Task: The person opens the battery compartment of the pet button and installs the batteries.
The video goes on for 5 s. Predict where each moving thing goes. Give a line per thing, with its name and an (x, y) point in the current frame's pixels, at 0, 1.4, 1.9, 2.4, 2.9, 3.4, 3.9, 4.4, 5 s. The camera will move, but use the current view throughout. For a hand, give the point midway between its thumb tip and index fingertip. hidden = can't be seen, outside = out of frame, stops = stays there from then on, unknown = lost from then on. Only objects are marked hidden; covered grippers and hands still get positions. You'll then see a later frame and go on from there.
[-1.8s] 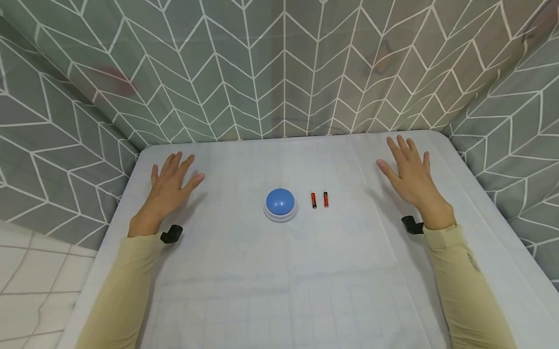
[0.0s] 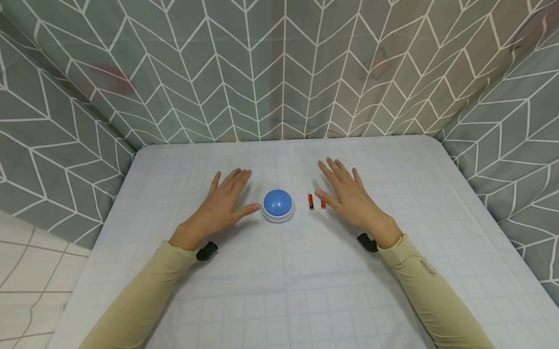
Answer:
left hand: (252, 189) (272, 209) (276, 211) (280, 211) (282, 209) (282, 207) (281, 205) (282, 201) (282, 198)

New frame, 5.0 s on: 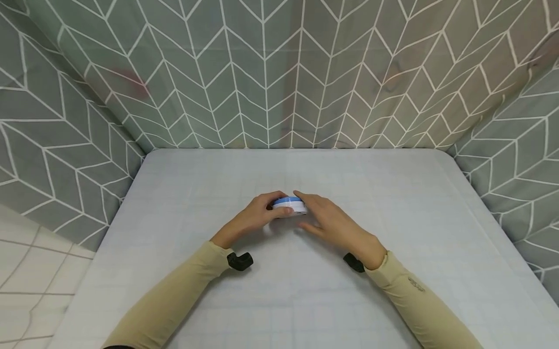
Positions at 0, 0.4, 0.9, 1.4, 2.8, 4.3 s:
right hand: (296, 210) (296, 209) (294, 208) (293, 208) (289, 220) (296, 220)

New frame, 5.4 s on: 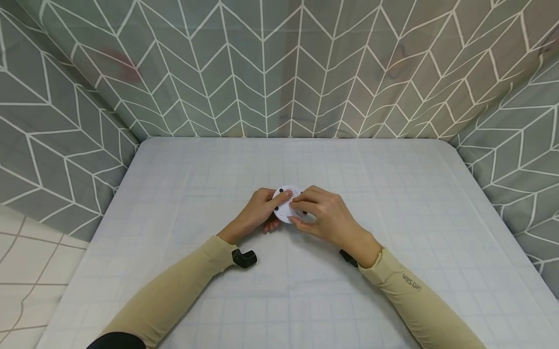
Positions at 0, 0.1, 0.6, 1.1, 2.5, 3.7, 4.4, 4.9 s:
white plastic battery cover: (291, 209) (291, 209) (290, 209) (290, 208) (290, 209) (295, 214) (309, 202) (331, 187)
right hand: (290, 214) (290, 214) (290, 214) (291, 213) (292, 214) (291, 219) (307, 205) (329, 190)

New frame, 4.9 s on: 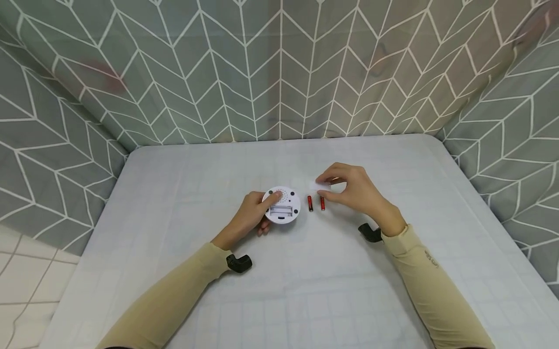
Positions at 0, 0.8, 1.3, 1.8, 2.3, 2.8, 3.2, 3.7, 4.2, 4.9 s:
white plastic battery cover: (320, 186) (336, 181) (338, 187) (338, 188) hidden hidden hidden hidden hidden hidden
red and black battery: (322, 203) (322, 203) (322, 203) (322, 203) (322, 203) (322, 202) (322, 198) (321, 195) (309, 197) (295, 207)
right hand: (318, 189) (335, 183) (336, 190) (335, 189) (320, 202) (318, 206) (318, 202) (317, 197) (304, 201) (290, 211)

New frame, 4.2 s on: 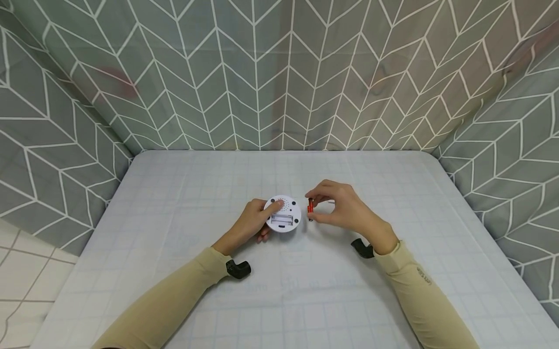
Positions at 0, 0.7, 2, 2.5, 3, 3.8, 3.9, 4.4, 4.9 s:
red and black battery: (311, 205) (297, 214) (293, 214) (291, 213) (289, 216) (287, 218) stops
right hand: (306, 208) (292, 218) (289, 220) (288, 218) (287, 221) stops

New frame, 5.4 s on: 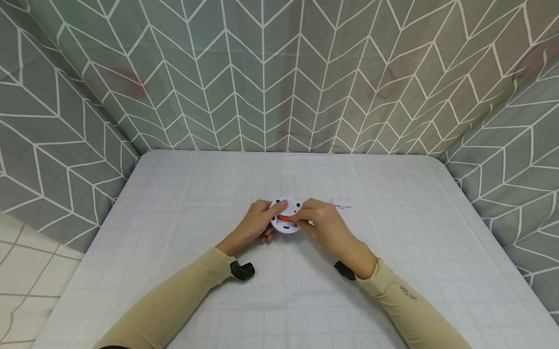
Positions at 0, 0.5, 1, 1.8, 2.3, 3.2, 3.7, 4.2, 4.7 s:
right hand: (292, 224) (292, 222) (288, 222) (309, 203) (305, 217) (311, 221) (310, 221) (309, 213) (308, 206)

